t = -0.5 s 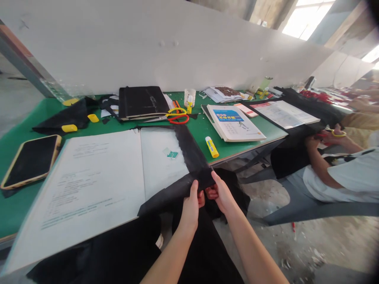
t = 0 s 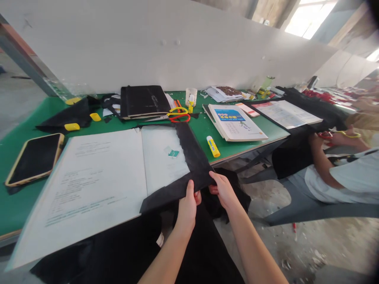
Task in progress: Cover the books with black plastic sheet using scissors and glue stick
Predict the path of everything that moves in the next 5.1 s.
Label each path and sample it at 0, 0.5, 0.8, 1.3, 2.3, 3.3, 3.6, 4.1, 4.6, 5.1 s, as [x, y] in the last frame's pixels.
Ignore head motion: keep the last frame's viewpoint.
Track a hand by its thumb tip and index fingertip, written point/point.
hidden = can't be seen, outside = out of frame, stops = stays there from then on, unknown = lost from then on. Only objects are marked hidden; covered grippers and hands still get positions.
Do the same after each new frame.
yellow glue stick with white cap: [213, 146] [213, 146] [213, 146] [213, 146] [213, 146] [213, 146] [213, 146] [213, 146] [213, 146] [238, 153]
left hand: [194, 179]/[194, 197] [167, 187]/[166, 211] [168, 189]/[171, 204] [204, 190]/[209, 189] [157, 197]/[153, 218] [152, 239]/[164, 233] [158, 224]/[172, 204] [150, 212]/[163, 195] [199, 228]/[207, 220] [213, 181]/[215, 179]
right hand: [209, 170]/[213, 182] [208, 171]/[210, 181] [212, 170]/[214, 177] [207, 177]/[195, 167] [202, 174]/[205, 179] [184, 180]/[187, 181] [199, 172]/[196, 176] [209, 169]/[207, 176] [220, 149]/[223, 146] [240, 147]/[238, 145]

